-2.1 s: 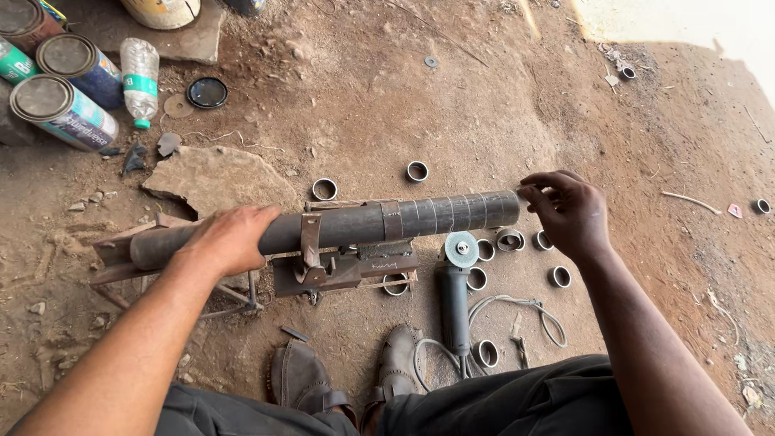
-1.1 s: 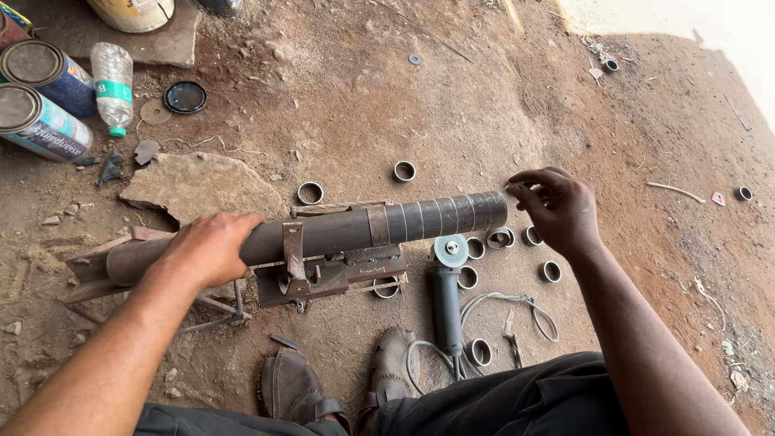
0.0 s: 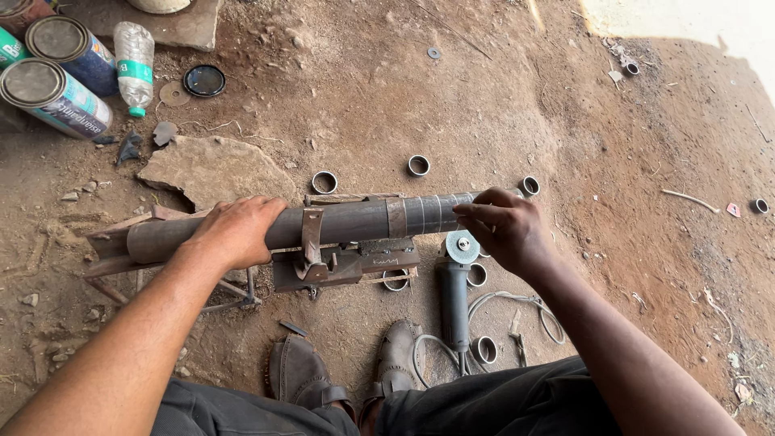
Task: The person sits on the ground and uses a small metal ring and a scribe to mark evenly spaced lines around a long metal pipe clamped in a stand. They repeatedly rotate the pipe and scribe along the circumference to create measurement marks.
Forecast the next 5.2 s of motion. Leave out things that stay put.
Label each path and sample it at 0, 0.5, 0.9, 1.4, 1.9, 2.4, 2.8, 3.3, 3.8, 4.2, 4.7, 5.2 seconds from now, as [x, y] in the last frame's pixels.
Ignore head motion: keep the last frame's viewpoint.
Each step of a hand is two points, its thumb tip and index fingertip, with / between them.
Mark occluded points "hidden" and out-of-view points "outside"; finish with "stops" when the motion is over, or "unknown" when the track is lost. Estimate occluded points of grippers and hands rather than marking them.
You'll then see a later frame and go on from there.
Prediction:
small white chalk scribe: [458, 214] [450, 220] [452, 218] [448, 216] [430, 226] [434, 222] [434, 238] [434, 223] [420, 223] [415, 225] [420, 240] [416, 226]
right hand: [460, 219]/[457, 212] [456, 228]/[450, 218] [453, 226]/[451, 222] [450, 218]/[448, 212] [435, 230]/[432, 224] [438, 226]/[435, 219] [433, 240]/[434, 235] [436, 226]/[435, 220] [424, 226]/[422, 222] [418, 227]/[416, 221] [421, 239]/[420, 236] [421, 231]/[417, 224]

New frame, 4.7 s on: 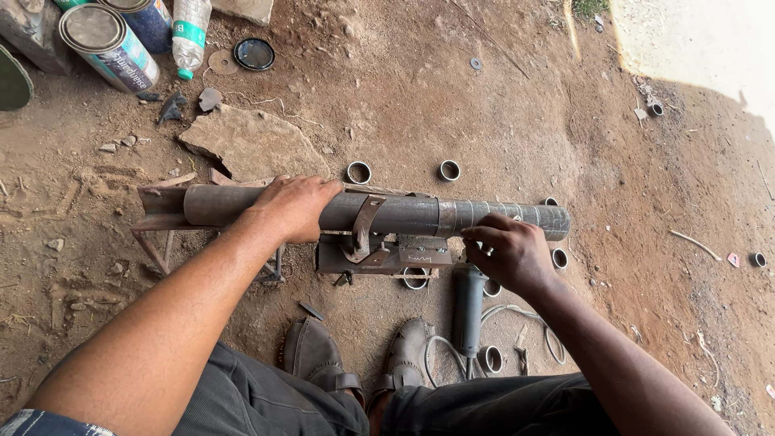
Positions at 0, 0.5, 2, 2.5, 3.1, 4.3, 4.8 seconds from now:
long grey metal pipe: [378, 213] [376, 212] [384, 208] [383, 207] [386, 207] [403, 211] [403, 211]
small white chalk scribe: [464, 236] [463, 222] [458, 294] [413, 302] [395, 318] [473, 197] [449, 224]
left hand: [308, 224]/[337, 189] [306, 225]/[332, 192] [310, 225]/[334, 183] [314, 238]/[330, 176] [315, 238]/[331, 180] [343, 200]/[362, 145] [439, 229]/[430, 216]
right hand: [466, 236]/[465, 232] [468, 228]/[464, 221] [451, 302]/[452, 300] [416, 313]/[415, 314] [399, 322]/[396, 323] [484, 204]/[482, 197] [462, 235]/[464, 210]

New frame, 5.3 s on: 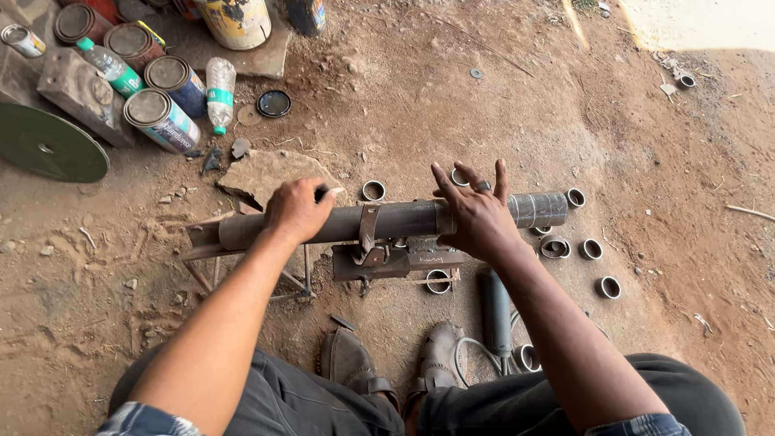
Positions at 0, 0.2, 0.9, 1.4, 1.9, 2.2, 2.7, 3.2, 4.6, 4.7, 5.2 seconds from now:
small white chalk scribe: [335, 191] [337, 195] [339, 196] [339, 193] [335, 193] [379, 175] [439, 240] [563, 159] [544, 169] stops
left hand: [332, 195]/[327, 196] [335, 197]/[330, 190] [334, 198]/[329, 196] [334, 197]/[330, 197] [335, 194]/[330, 194] [369, 183]/[369, 192] [430, 242]/[435, 252] [403, 222]/[399, 185] [414, 222]/[419, 198] [415, 223]/[420, 197] [414, 220]/[418, 204]
right hand: [441, 247]/[438, 163] [437, 246]/[435, 164] [440, 246]/[436, 172] [439, 246]/[442, 174] [457, 223]/[476, 130] [446, 231]/[452, 173] [446, 250]/[445, 235] [567, 162]/[567, 162] [547, 168]/[547, 166] stops

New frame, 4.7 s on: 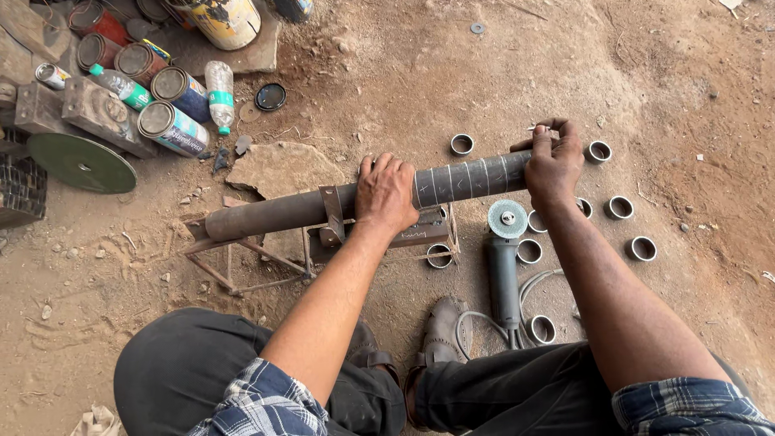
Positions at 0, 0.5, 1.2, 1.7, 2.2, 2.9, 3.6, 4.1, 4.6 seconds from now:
left hand: [400, 204]/[402, 177] [400, 201]/[403, 184] [402, 202]/[406, 177] [419, 215]/[409, 176] [403, 205]/[406, 181] [409, 210]/[406, 182] [410, 209]/[407, 184] [414, 202]/[411, 173] [420, 203]/[411, 173]

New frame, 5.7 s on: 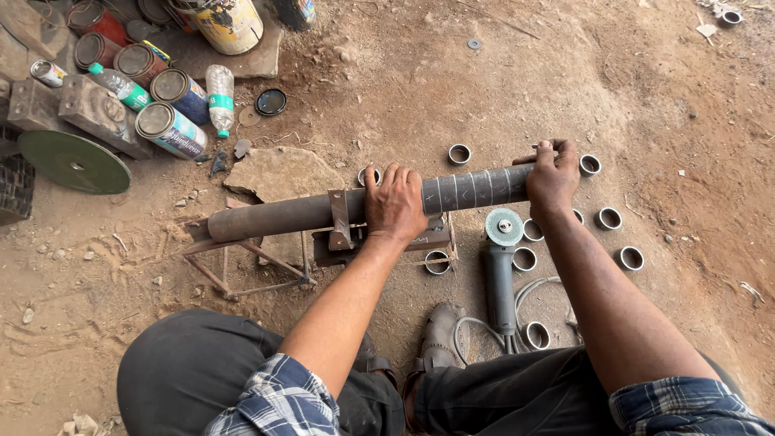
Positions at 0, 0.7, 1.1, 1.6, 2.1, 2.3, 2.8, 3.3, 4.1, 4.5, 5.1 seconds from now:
long grey metal pipe: [385, 201] [383, 203] [378, 203] [371, 210] [385, 205] [384, 208] stops
small white chalk scribe: [540, 147] [540, 146] [541, 147] [565, 129] [520, 133] [506, 138] [492, 142] [472, 160] [414, 187] [416, 185] hidden
left hand: [410, 202]/[411, 182] [413, 208]/[412, 182] [408, 209]/[410, 185] [362, 181]/[370, 150] [309, 228]/[328, 204] [311, 227]/[327, 203] [298, 227]/[327, 189] [300, 219]/[318, 199] [308, 233]/[320, 203] stops
right hand: [546, 143]/[545, 144] [546, 142]/[544, 144] [546, 144]/[544, 146] [568, 127]/[567, 127] [524, 136]/[528, 128] [510, 141]/[513, 132] [495, 146]/[499, 140] [475, 161]/[478, 155] [415, 186]/[416, 183] [414, 182]/[417, 180] [415, 189]/[417, 185]

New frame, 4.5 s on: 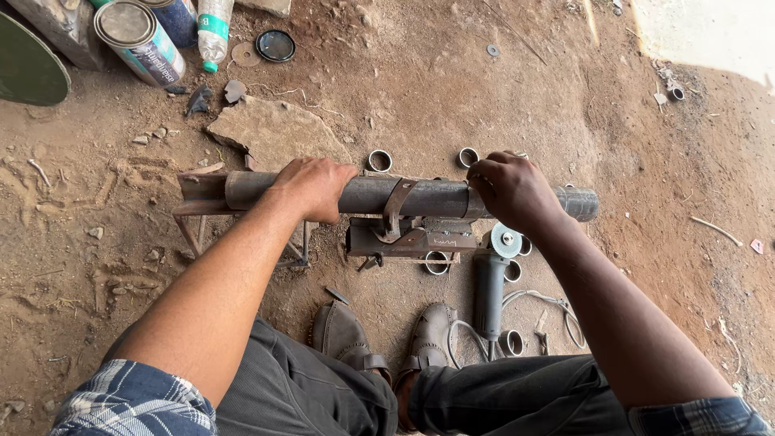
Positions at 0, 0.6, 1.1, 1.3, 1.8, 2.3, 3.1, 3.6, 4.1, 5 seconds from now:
left hand: [328, 212]/[343, 183] [329, 208]/[343, 184] [333, 213]/[345, 181] [334, 212]/[345, 183] [325, 200]/[344, 186] [326, 212]/[348, 180] [330, 215]/[344, 181] [324, 203]/[347, 174] [323, 194]/[346, 176] [325, 209]/[341, 185]

